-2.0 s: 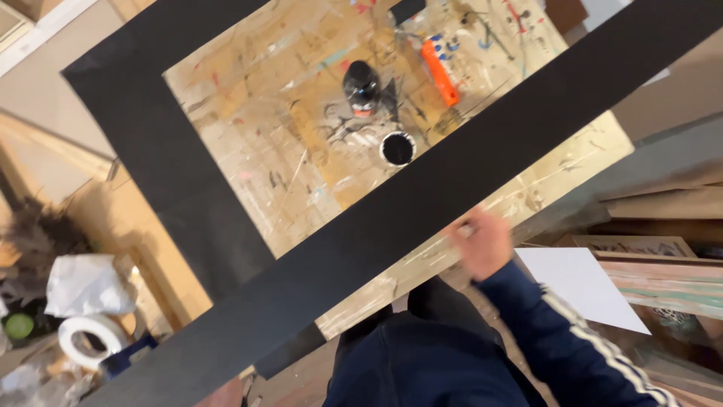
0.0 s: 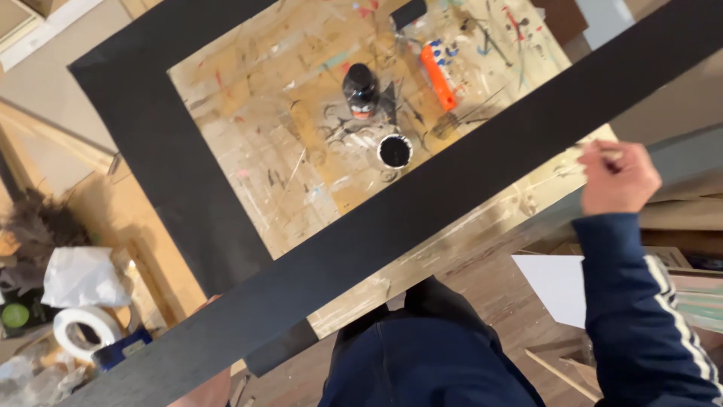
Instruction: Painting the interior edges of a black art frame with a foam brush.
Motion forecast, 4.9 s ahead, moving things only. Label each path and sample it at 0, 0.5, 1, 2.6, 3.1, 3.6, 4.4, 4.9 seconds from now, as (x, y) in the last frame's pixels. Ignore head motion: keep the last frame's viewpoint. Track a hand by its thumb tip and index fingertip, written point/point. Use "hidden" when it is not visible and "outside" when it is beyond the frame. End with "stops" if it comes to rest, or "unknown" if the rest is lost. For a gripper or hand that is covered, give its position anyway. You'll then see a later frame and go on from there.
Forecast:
black wooden art frame: hidden hidden (384, 218) hidden hidden hidden outside (238, 322)
black foam brush: (590, 149) (556, 160) hidden (513, 259) (448, 266) (470, 228) (425, 164) (420, 158)
right hand: (595, 148)/(596, 149) (548, 151)/(553, 149) (443, 220)/(433, 206) (550, 215)/(547, 204) (470, 225)/(468, 227) (501, 203)/(492, 203) (440, 153)/(447, 148) (429, 149)/(436, 144)

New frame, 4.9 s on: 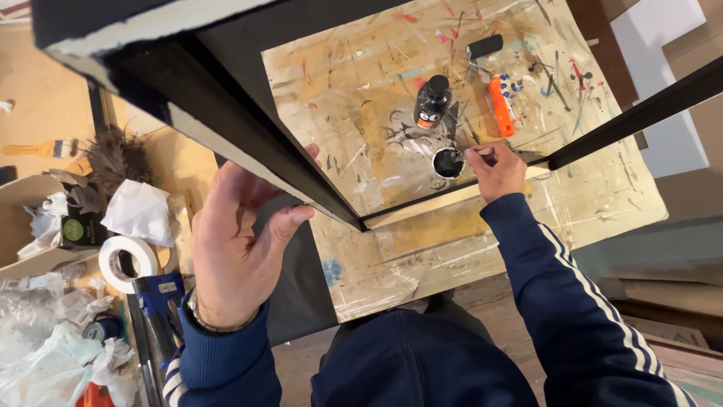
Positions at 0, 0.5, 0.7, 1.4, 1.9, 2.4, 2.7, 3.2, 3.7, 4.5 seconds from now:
black wooden art frame: (299, 172) (310, 181) (311, 183) (287, 163) (285, 152) (283, 148) (287, 149) (284, 154) (284, 156) (281, 149)
black foam brush: (459, 159) (454, 158) (459, 150) (475, 200) (384, 224) (368, 221) (366, 221) (486, 196) (400, 212) (377, 218)
left hand: (310, 208)/(280, 151) (316, 207)/(290, 158) (321, 211)/(295, 165) (312, 195)/(292, 148) (303, 186)/(285, 135) (303, 180)/(287, 129) (303, 179)/(286, 128) (299, 184)/(284, 132) (298, 185)/(282, 137) (305, 184)/(290, 136)
right hand: (470, 152)/(476, 151) (457, 153)/(462, 149) (465, 149)/(470, 145) (493, 212)/(500, 212) (387, 243)/(398, 243) (367, 239)/(378, 242) (364, 240)/(376, 241) (485, 208)/(496, 217) (389, 233)/(397, 236) (401, 209)/(401, 208)

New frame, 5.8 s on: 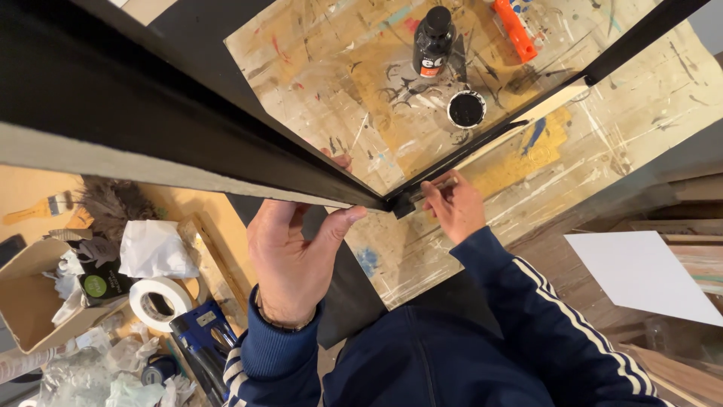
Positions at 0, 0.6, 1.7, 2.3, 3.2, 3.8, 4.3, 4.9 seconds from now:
black wooden art frame: (316, 179) (314, 183) (332, 189) (343, 197) (337, 205) (335, 201) (331, 199) (320, 183)
black foam brush: (410, 203) (450, 176) (570, 122) (592, 111) (585, 104) (502, 152) (465, 182) (411, 206)
left hand: (359, 212)/(326, 164) (358, 213)/(333, 172) (359, 213)/(336, 177) (348, 219)/(314, 168) (348, 226)/(316, 179) (346, 223)/(313, 174) (344, 219)/(316, 177) (355, 214)/(331, 174)
right hand: (425, 184)/(430, 190) (475, 158)/(480, 166) (587, 129)/(596, 131) (577, 126)/(589, 129) (562, 120)/(572, 117) (484, 179)/(485, 173) (494, 186)/(492, 175) (428, 200)/(426, 191)

